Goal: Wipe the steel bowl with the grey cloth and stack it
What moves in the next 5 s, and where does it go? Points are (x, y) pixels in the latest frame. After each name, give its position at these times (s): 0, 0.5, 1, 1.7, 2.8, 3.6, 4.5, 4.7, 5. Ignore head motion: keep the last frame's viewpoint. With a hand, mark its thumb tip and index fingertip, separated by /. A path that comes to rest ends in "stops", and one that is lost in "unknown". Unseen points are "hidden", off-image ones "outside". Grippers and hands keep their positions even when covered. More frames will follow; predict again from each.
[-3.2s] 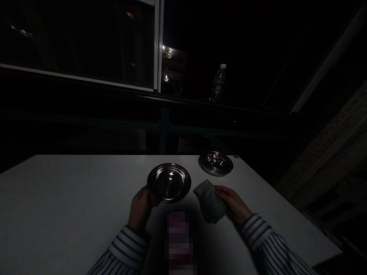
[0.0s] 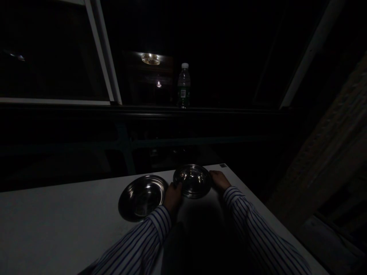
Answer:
stack of steel bowls: (193, 181) (194, 181) (197, 182) (177, 168) (144, 192) (148, 196) stops
left hand: (183, 182)/(182, 185) (181, 179)/(183, 182) (183, 178)/(187, 182) (154, 163)/(160, 167) (114, 188)/(126, 193) (120, 188)/(129, 199) (122, 190)/(126, 205) (123, 190)/(126, 206) (120, 190)/(124, 201)

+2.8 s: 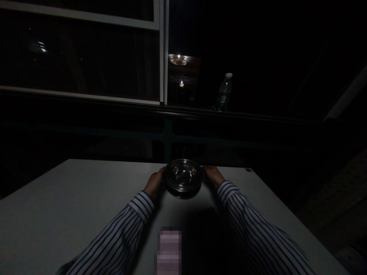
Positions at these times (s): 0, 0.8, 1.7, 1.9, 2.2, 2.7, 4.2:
stack of steel bowls: (183, 176) (184, 180) (184, 180) (184, 181) (184, 180) (182, 181) (207, 176)
left hand: (166, 167)/(172, 173) (168, 169)/(172, 179) (169, 171)/(170, 183) (170, 171)/(170, 183) (168, 170)/(168, 179) (166, 175)/(168, 184) (193, 171)/(194, 175)
right hand: (201, 169)/(201, 173) (197, 170)/(198, 177) (195, 170)/(198, 178) (195, 171)/(198, 177) (199, 174)/(197, 177) (199, 176)/(194, 179) (224, 175)/(221, 175)

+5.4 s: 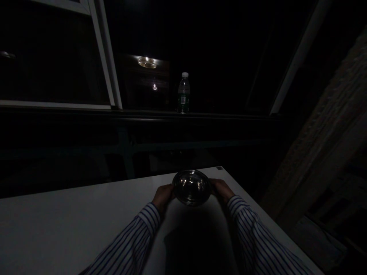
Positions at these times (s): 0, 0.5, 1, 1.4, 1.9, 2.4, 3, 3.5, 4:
grey cloth: (178, 248) (178, 248) (183, 243) (167, 236) (130, 224) (133, 213) (126, 213) (126, 215) (126, 211)
left hand: (178, 183)/(179, 190) (165, 185)/(165, 191) (148, 221)/(148, 229) (126, 238)/(133, 233) (112, 222)/(122, 211) (118, 213)/(127, 205) (103, 203)/(110, 205) (101, 201)/(106, 203) (95, 200)/(108, 196)
right hand: (208, 183)/(204, 184) (217, 186)/(214, 185) (181, 237)/(182, 232) (158, 236)/(157, 225) (124, 214)/(130, 199) (126, 204)/(129, 191) (130, 203)/(129, 196) (132, 195)/(133, 195) (124, 202)/(128, 196)

